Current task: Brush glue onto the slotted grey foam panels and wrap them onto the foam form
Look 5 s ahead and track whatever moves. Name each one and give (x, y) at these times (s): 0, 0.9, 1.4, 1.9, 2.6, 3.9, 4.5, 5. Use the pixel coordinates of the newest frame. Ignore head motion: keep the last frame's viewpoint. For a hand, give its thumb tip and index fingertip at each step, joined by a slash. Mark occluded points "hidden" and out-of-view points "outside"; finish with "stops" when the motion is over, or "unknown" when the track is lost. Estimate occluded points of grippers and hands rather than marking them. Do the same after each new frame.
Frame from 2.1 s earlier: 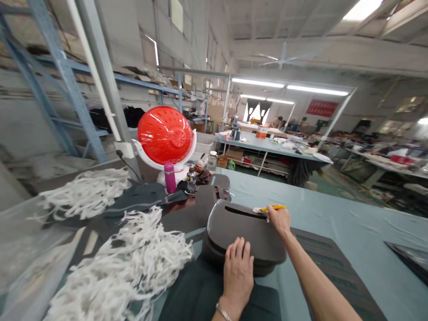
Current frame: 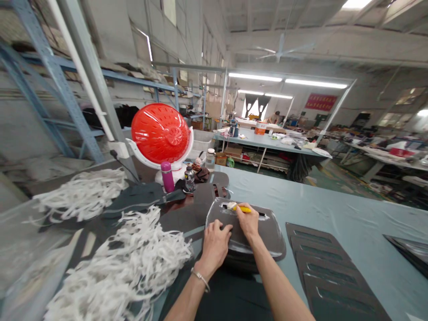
yellow-handled glue brush: (241, 209) (298, 236) (288, 240) outside outside outside outside outside
slotted grey foam panel: (245, 227) (238, 223) (239, 217) (305, 303) outside outside outside outside
left hand: (229, 232)/(233, 227) (280, 225)/(276, 228) (243, 221)/(244, 213) (296, 287)/(299, 277) outside outside stops
right hand: (241, 207)/(239, 208) (293, 235)/(289, 227) (275, 241)/(275, 242) outside outside outside outside outside

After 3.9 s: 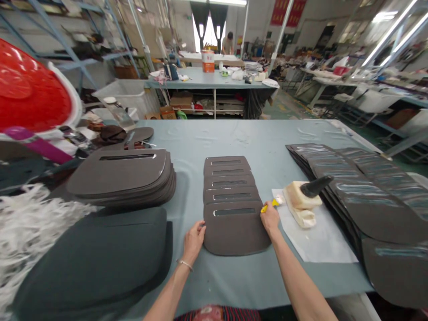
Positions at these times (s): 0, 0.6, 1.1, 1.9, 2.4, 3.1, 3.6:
yellow-handled glue brush: (270, 206) (269, 205) (269, 203) (167, 233) (175, 228) (281, 236) (286, 239)
slotted grey foam panel: (236, 228) (236, 228) (237, 228) (235, 217) stops
dark green fabric panel: (100, 260) (100, 260) (100, 260) (108, 259) (123, 252) (238, 248) (241, 251)
left hand: (205, 228)/(206, 223) (204, 228)/(205, 223) (203, 228)/(205, 224) (96, 252)/(98, 245) (70, 255)/(69, 257) (207, 249)/(204, 238) (219, 245)/(216, 238)
right hand: (267, 211)/(265, 206) (265, 209)/(264, 206) (263, 209)/(264, 205) (152, 246)/(161, 241) (161, 238)/(168, 234) (270, 240)/(271, 235) (273, 239)/(276, 236)

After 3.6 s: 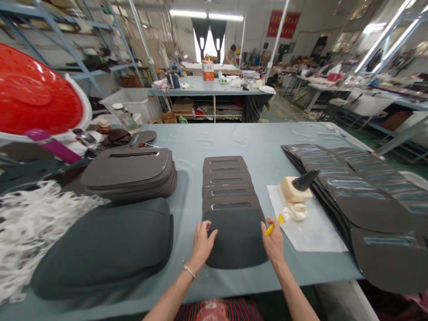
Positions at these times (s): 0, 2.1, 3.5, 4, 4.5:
yellow-handled glue brush: (276, 224) (341, 299) (320, 221) (233, 203) (126, 180)
dark green fabric panel: (235, 237) (224, 215) stops
left hand: (215, 230)/(213, 225) outside (295, 316)/outside unknown
right hand: (264, 224)/(267, 222) (327, 279)/(331, 288) (318, 220)/(320, 220) unknown

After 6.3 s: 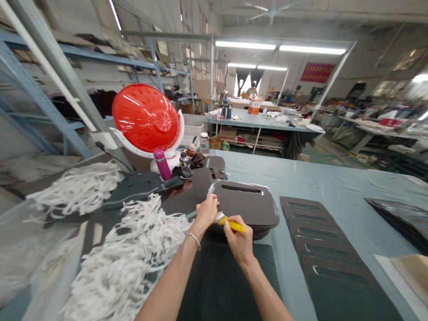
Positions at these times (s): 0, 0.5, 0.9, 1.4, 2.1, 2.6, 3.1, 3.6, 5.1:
yellow-handled glue brush: (229, 223) (241, 192) (271, 192) (285, 196) (293, 202) (282, 205) (345, 271) outside outside
slotted grey foam panel: (245, 203) (245, 203) (245, 203) (245, 203) (236, 202) (248, 197) (279, 256) outside outside
left hand: (216, 197)/(219, 197) (229, 208)/(227, 205) (227, 207)/(227, 203) (228, 204)/(228, 204) (270, 196)/(267, 198) (249, 189)/(255, 185) (300, 274)/(306, 270) outside outside/(337, 315)
right hand: (230, 223)/(230, 224) (242, 192)/(241, 193) (268, 188)/(267, 191) (281, 191)/(280, 193) (286, 200)/(283, 198) (272, 204)/(271, 207) (338, 267)/(335, 263) outside outside

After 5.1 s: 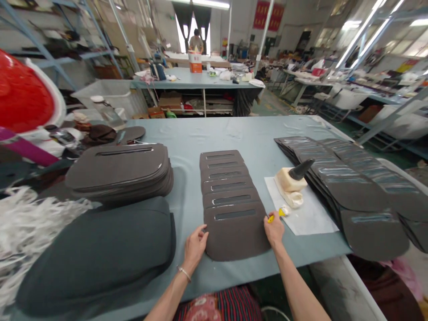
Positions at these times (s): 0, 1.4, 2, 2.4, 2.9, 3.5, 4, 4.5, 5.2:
yellow-handled glue brush: (277, 216) (275, 213) (241, 208) (184, 222) (202, 223) (282, 240) (286, 239) (172, 169) (58, 135)
slotted grey foam panel: (237, 231) (236, 233) (164, 195) stops
dark green fabric panel: (100, 254) (100, 254) (101, 257) (105, 246) (183, 217) (238, 253) (239, 253) hidden hidden
left hand: (207, 233)/(207, 226) (206, 234)/(206, 226) (94, 230)/(72, 231) (57, 236)/(53, 233) (166, 214)/(161, 183) (210, 266)/(216, 255) (207, 264)/(210, 252) (107, 189)/(105, 179) (93, 183)/(91, 171)
right hand: (268, 217)/(270, 216) (265, 217)/(267, 216) (229, 217)/(233, 211) (175, 234)/(177, 230) (194, 221)/(196, 218) (270, 246)/(271, 243) (271, 239)/(275, 236) (154, 166)/(167, 160) (50, 131)/(62, 136)

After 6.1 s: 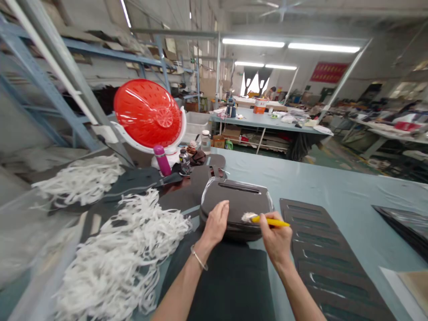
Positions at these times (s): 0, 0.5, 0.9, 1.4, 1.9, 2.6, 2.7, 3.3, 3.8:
yellow-handled glue brush: (265, 220) (289, 232) (226, 188) (224, 181) (282, 204) (279, 208) (286, 212) outside outside
slotted grey foam panel: (237, 202) (237, 202) (237, 202) (237, 202) (237, 202) (237, 197) (265, 208) outside outside
left hand: (226, 208)/(230, 202) (217, 203)/(221, 201) (224, 210)/(225, 204) (223, 211)/(225, 204) (244, 204)/(246, 204) (259, 194)/(261, 195) (268, 206)/(274, 202) outside outside
right hand: (260, 218)/(259, 222) (281, 225)/(282, 229) (231, 187)/(230, 188) (226, 179)/(225, 181) (279, 201)/(276, 198) (273, 204)/(270, 205) (280, 208)/(279, 209) outside outside

